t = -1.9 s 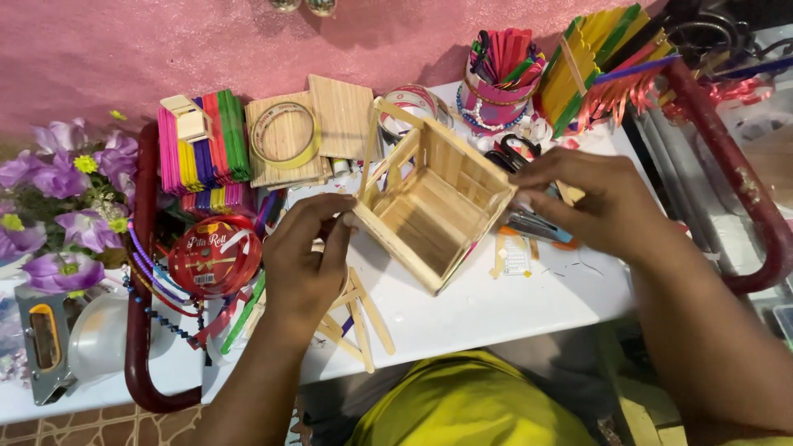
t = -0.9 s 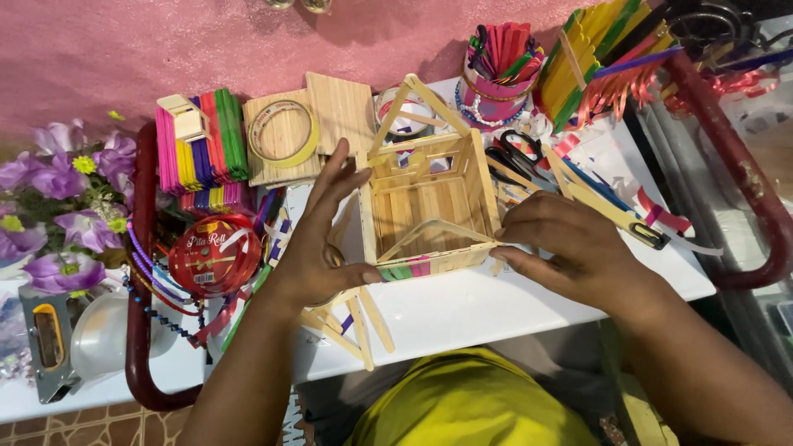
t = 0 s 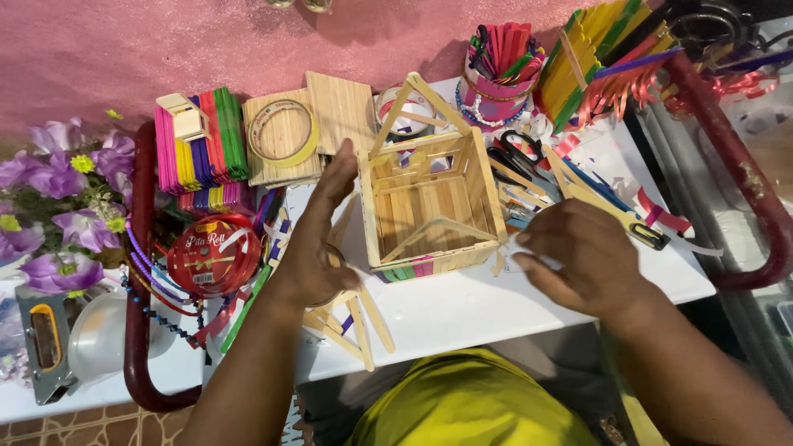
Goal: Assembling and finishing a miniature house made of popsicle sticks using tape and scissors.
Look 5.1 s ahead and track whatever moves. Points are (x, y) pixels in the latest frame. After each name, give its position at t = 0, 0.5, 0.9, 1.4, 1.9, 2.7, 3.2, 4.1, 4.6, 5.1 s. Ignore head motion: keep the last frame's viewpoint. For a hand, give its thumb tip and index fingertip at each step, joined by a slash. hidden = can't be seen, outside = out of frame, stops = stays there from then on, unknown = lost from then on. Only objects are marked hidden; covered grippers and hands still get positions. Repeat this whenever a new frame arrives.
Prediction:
yellow tape roll: (281, 133) (281, 133) (242, 130) (333, 238) (357, 290) (452, 331) (472, 362) (464, 339) (455, 344) (456, 348)
left hand: (358, 287)/(352, 159) (305, 174)/(297, 141) (282, 162)/(268, 160) (323, 249)/(346, 242) (388, 336)/(409, 310) (460, 369)/(469, 362) (460, 398)/(467, 393) (459, 394)/(447, 368) (451, 364)/(446, 331) (456, 369)/(447, 332)
right hand: (518, 257)/(517, 246) (584, 194)/(585, 197) (503, 284)/(494, 281) (494, 269)/(489, 257) (507, 311)/(501, 304) (488, 353)/(472, 309) (507, 336)/(492, 323) (493, 353)/(470, 320) (486, 355)/(475, 323) (489, 356)/(472, 328)

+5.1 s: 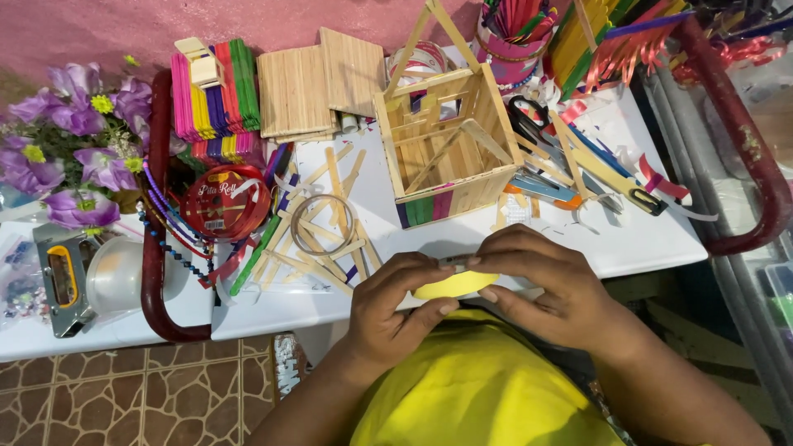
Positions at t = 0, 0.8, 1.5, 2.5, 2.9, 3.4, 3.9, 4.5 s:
yellow tape roll: (455, 280) (458, 275) (450, 276) (450, 275) (447, 273) (452, 282) (446, 279) (459, 299)
left hand: (454, 303)/(447, 268) (445, 302)/(444, 272) (447, 310)/(440, 283) (453, 312)/(446, 284) (446, 312)/(435, 284) (444, 319)/(444, 302) (439, 298)/(446, 275) (437, 270)/(457, 252)
right hand: (486, 291)/(472, 263) (490, 294)/(485, 271) (489, 288)/(479, 271) (489, 282)/(493, 270) (495, 280)/(492, 267) (483, 301)/(475, 284) (486, 278)/(479, 281) (476, 315)/(481, 326)

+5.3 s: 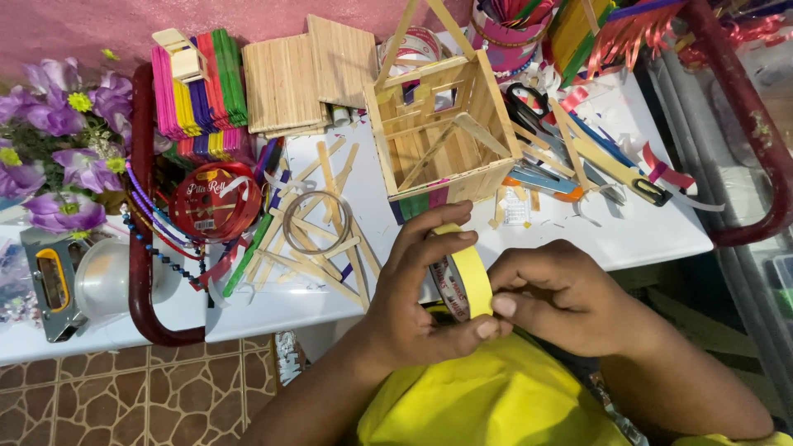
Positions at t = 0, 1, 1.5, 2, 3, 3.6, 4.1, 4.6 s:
popsicle stick house: (440, 129) (440, 129) (440, 129) (440, 129) (440, 129) (438, 116) (436, 95) (440, 85)
yellow tape roll: (461, 275) (541, 232) (541, 232) (541, 232) (541, 232) (541, 232) (541, 232) (529, 216)
wide black tape roll: (411, 51) (411, 51) (411, 51) (411, 49) (277, 37) (278, 48) stops
left hand: (489, 317)/(471, 237) (354, 134)/(336, 87) (411, 235)/(345, 86) (339, 100)/(382, 90) (241, 56)/(249, 52) (381, 201)/(368, 159) (390, 189)/(372, 147) (418, 215)/(394, 207)
right hand: (493, 302)/(491, 308) (527, 211)/(535, 213) (507, 195)/(494, 152) (515, 200)/(519, 163) (505, 195)/(521, 184) (504, 176)/(517, 183) (510, 152)/(511, 153) (530, 197)/(519, 203)

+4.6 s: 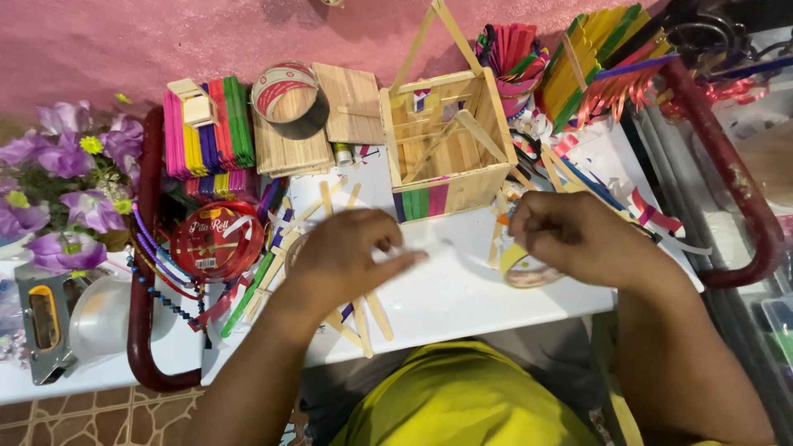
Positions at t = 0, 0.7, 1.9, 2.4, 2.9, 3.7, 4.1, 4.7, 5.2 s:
yellow tape roll: (530, 263) (456, 243) (440, 248) (446, 258) (455, 259) (445, 270) (446, 276) (453, 268) (450, 250)
left hand: (423, 258)/(398, 248) (442, 261)/(455, 233) (433, 254)/(447, 232) (430, 251)/(447, 235) (435, 261)/(459, 249) (426, 239)/(446, 226) (436, 245)/(453, 235) (430, 239)/(450, 226) (437, 263)/(443, 250)
right hand: (530, 242)/(519, 246) (472, 250)/(465, 229) (471, 254)/(461, 251) (473, 253)/(465, 247) (470, 259)/(474, 249) (478, 289)/(466, 240) (483, 267)/(466, 240) (493, 277)/(468, 243) (485, 254)/(486, 256)

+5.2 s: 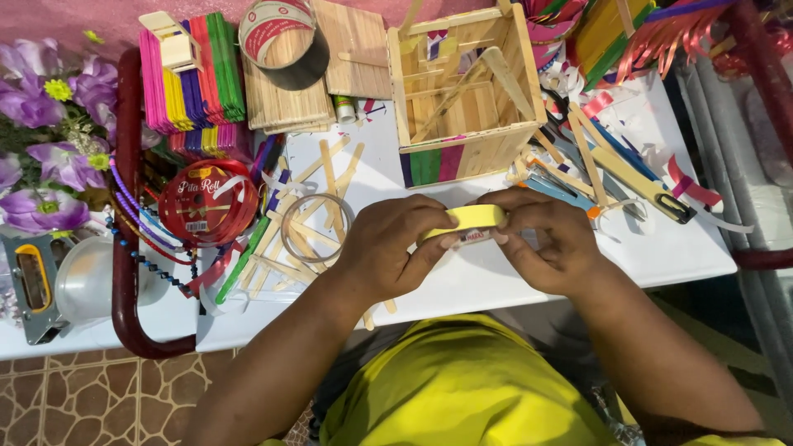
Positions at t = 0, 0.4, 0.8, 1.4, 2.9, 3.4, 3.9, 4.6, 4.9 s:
yellow tape roll: (465, 224) (466, 220) (455, 214) (459, 226) (458, 237) (450, 234) (447, 237) (448, 243) (448, 250)
left hand: (447, 238)/(455, 223) (456, 244)/(460, 238) (464, 246)/(467, 243) (436, 226)/(442, 208) (451, 264)/(437, 237) (462, 285)/(448, 200) (458, 285)/(449, 200) (462, 288)/(462, 200) (460, 291)/(472, 210)
right hand: (502, 228)/(503, 231) (489, 244)/(484, 208) (480, 241)/(472, 240) (505, 246)/(490, 253) (508, 242)/(482, 253) (505, 219)/(496, 215) (486, 224)/(489, 221) (487, 225)/(487, 223) (498, 221)/(498, 225)

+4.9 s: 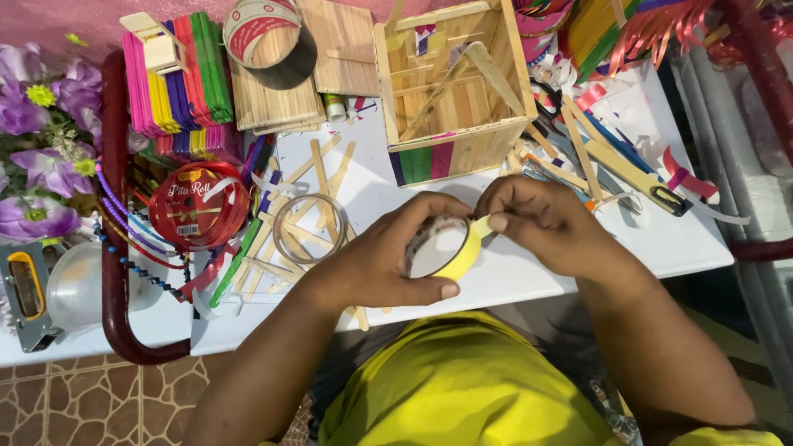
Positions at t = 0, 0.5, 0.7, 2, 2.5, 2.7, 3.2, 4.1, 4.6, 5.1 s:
yellow tape roll: (444, 249) (435, 270) (426, 274) (442, 261) stops
pale yellow utility knife: (632, 175) (632, 175) (632, 175) (641, 173) (660, 166) (641, 135) (651, 132) stops
black-handled scissors: (555, 116) (555, 116) (555, 116) (555, 116) (555, 116) (555, 116) (567, 137) (681, 178) (639, 163) (734, 157)
left hand: (456, 291)/(467, 209) (446, 286)/(465, 260) (442, 280)/(461, 269) (455, 293)/(472, 209) (452, 288)/(464, 198) (453, 288)/(465, 198) (452, 288)/(467, 199) (454, 290)/(469, 200) (450, 287)/(461, 194) (452, 291)/(461, 196)
right hand: (494, 219)/(494, 223) (496, 224)/(495, 231) (498, 219)/(496, 225) (648, 193)/(656, 181) (661, 183)/(674, 157) (656, 157)/(659, 133) (589, 194)/(621, 194) (764, 107)/(732, 119) (621, 189)/(625, 165) (663, 165)/(652, 123)

